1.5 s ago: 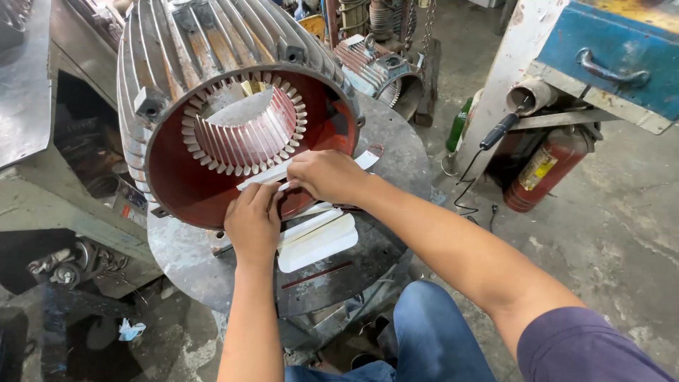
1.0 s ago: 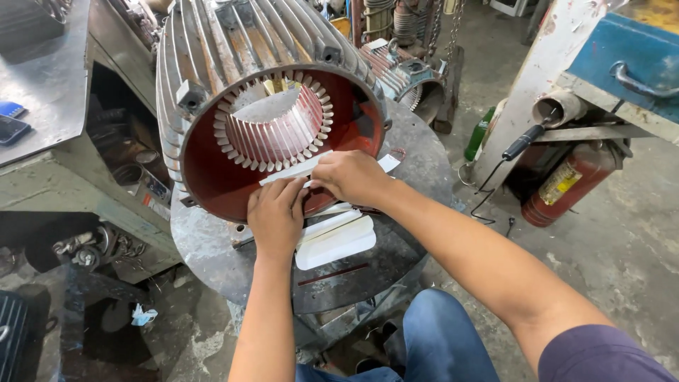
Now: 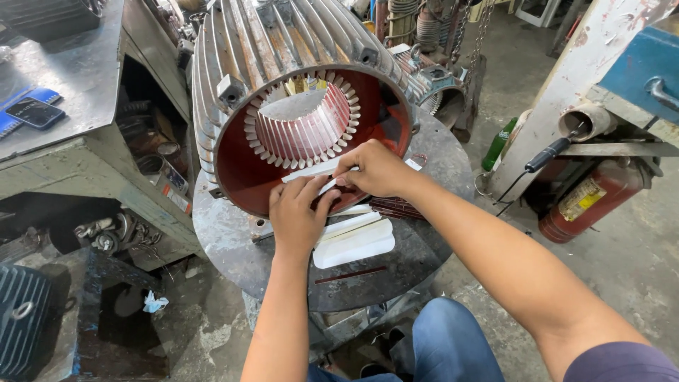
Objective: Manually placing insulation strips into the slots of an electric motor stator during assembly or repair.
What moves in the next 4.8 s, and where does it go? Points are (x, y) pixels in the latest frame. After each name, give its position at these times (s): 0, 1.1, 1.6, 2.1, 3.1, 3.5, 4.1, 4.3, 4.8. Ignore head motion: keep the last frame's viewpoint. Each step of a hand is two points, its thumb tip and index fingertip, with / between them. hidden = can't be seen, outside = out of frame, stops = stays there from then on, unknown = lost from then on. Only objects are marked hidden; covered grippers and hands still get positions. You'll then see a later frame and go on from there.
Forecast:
folded white insulation strip: (329, 185) (311, 170) (313, 172) (316, 173) (310, 170) (310, 170) (310, 170) hidden hidden
folded white insulation strip: hidden hidden hidden hidden (337, 232) (339, 234) (327, 196) (320, 183) (321, 178)
left hand: (336, 190)/(326, 179) (300, 176)/(300, 160) (310, 189)/(307, 173) (310, 187)/(303, 175) (303, 187)/(310, 173) (307, 190)/(320, 188) (321, 189)/(316, 184) (318, 185)/(310, 180) (317, 183)/(312, 182)
right hand: (337, 180)/(333, 182) (334, 151)/(337, 150) (336, 164)/(342, 160) (343, 177)/(340, 162) (347, 239)/(347, 227) (343, 235)/(347, 231) (339, 199)/(342, 197) (325, 190)/(324, 180) (326, 181)/(326, 174)

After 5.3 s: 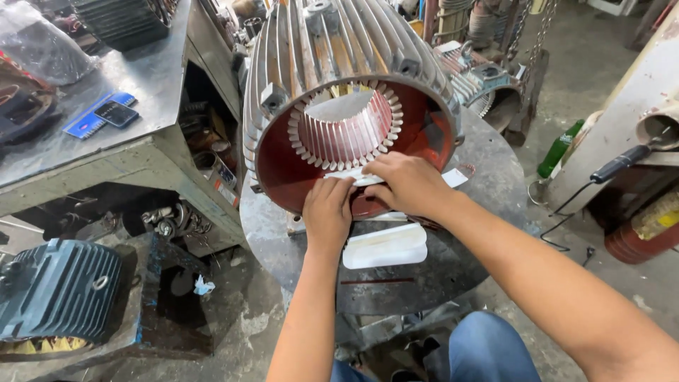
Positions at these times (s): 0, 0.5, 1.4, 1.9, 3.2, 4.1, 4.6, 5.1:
folded white insulation strip: hidden hidden hidden hidden hidden (341, 207) (342, 198) (346, 191)
left hand: (353, 185)/(353, 182) (353, 187)/(356, 184) (359, 188)/(358, 188) (357, 187)/(356, 186) (345, 187)/(341, 175) (344, 202)/(349, 193) (353, 194)/(353, 189) (347, 189)/(347, 185)
right hand: (367, 191)/(367, 173) (363, 190)/(366, 183) (373, 182)/(372, 191) (372, 182)/(372, 188) (371, 170)/(371, 165) (377, 206)/(393, 207) (372, 194)/(374, 187) (382, 183)/(386, 179)

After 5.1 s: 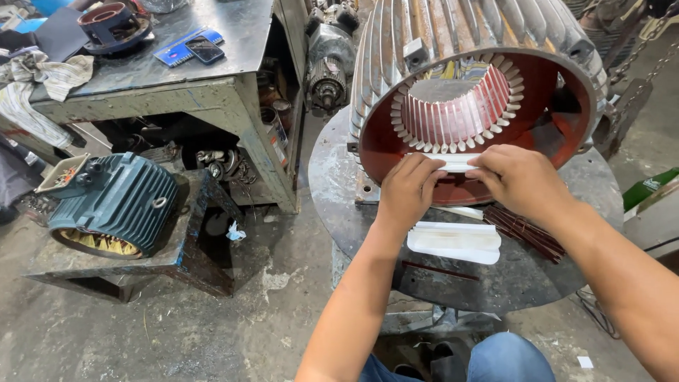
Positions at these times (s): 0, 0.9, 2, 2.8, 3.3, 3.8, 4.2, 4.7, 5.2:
folded white insulation strip: hidden hidden hidden (443, 222) (443, 229) (449, 219) (445, 235) stops
left hand: (441, 169)/(441, 166) (438, 170)/(444, 165) (425, 173)/(440, 158) (424, 175)/(444, 171) (430, 188)/(444, 186) (428, 233)/(433, 225) (431, 242)/(431, 233) (429, 237)/(430, 231) (429, 232)/(423, 234)
right hand: (474, 174)/(478, 170) (475, 172)/(484, 174) (449, 257)/(451, 226) (459, 231)/(467, 215) (457, 237)/(466, 222) (461, 239)/(459, 228) (464, 242)/(463, 237) (460, 242)/(458, 236) (458, 244)/(455, 238)

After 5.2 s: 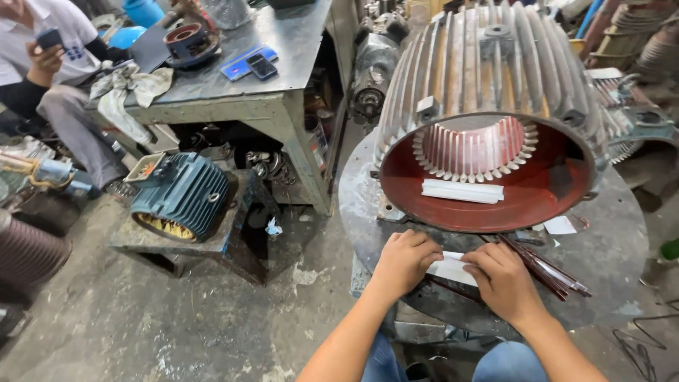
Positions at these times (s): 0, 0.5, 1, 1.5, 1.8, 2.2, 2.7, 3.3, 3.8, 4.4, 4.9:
folded white insulation strip: (452, 256) (459, 240) (454, 245) (460, 245) (460, 245) (462, 252) (463, 209) (471, 189) stops
left hand: (440, 253)/(435, 254) (444, 239)/(446, 235) (448, 245)/(448, 241) (445, 241)/(446, 244) (443, 238)/(446, 240) (459, 248)/(456, 245) (450, 204)/(455, 201) (479, 203)/(477, 198) (454, 252)/(454, 254) (449, 254)/(450, 253) (451, 248)/(451, 240)
right hand: (467, 267)/(465, 261) (473, 247)/(472, 235) (467, 244)/(463, 244) (462, 248)/(460, 238) (477, 248)/(473, 244) (472, 251)/(472, 250) (522, 230)/(510, 228) (476, 257)/(477, 242) (471, 257)/(470, 257) (473, 255)/(469, 256) (474, 254)/(471, 242)

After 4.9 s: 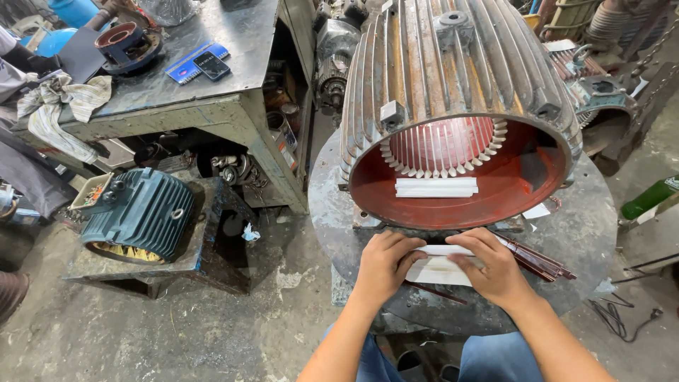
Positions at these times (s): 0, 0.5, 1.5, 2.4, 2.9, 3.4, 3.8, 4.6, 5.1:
folded white insulation strip: (440, 249) (435, 257) (438, 249) (437, 192) (441, 184) (437, 185) (438, 183) (438, 183) hidden
folded white insulation strip: hidden hidden hidden (438, 251) (438, 251) (438, 251) (426, 255) (439, 249) (457, 215)
left hand: (426, 252)/(425, 243) (434, 261)/(426, 261) (422, 249)/(421, 247) (420, 199)/(419, 189) (423, 184)/(420, 179) (423, 185)/(412, 189) (423, 200)/(425, 196) (420, 211)/(427, 209) (432, 220)/(430, 206)
right hand: (451, 253)/(446, 241) (438, 269)/(437, 252) (452, 255)/(451, 248) (457, 191)/(455, 192) (462, 176)/(463, 179) (457, 178)/(467, 178) (434, 257)/(442, 262) (451, 245)/(442, 252) (444, 228)/(443, 213)

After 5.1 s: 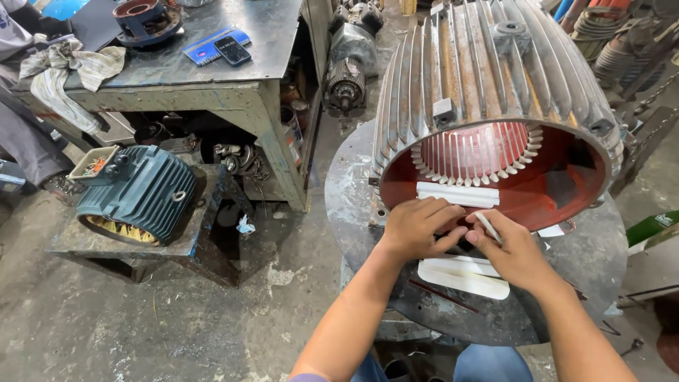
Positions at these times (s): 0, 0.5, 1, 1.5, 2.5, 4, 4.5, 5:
folded white insulation strip: (485, 224) (468, 227) (471, 229) (473, 230) (480, 225) (461, 190) stops
folded white insulation strip: hidden hidden hidden hidden (462, 257) (462, 257) (448, 255) (453, 265)
left hand: (460, 226)/(459, 213) (467, 225)/(465, 211) (468, 229)/(461, 223) (466, 230)/(472, 216) (456, 214)/(459, 216) (445, 202)/(445, 189) (444, 208)/(453, 204) (444, 208)/(451, 205)
right hand: (467, 236)/(467, 222) (472, 237)/(467, 226) (473, 235)/(474, 227) (484, 237)/(490, 240) (495, 234)/(498, 230) (456, 273)/(451, 264) (458, 267)/(455, 258) (460, 270)/(450, 256)

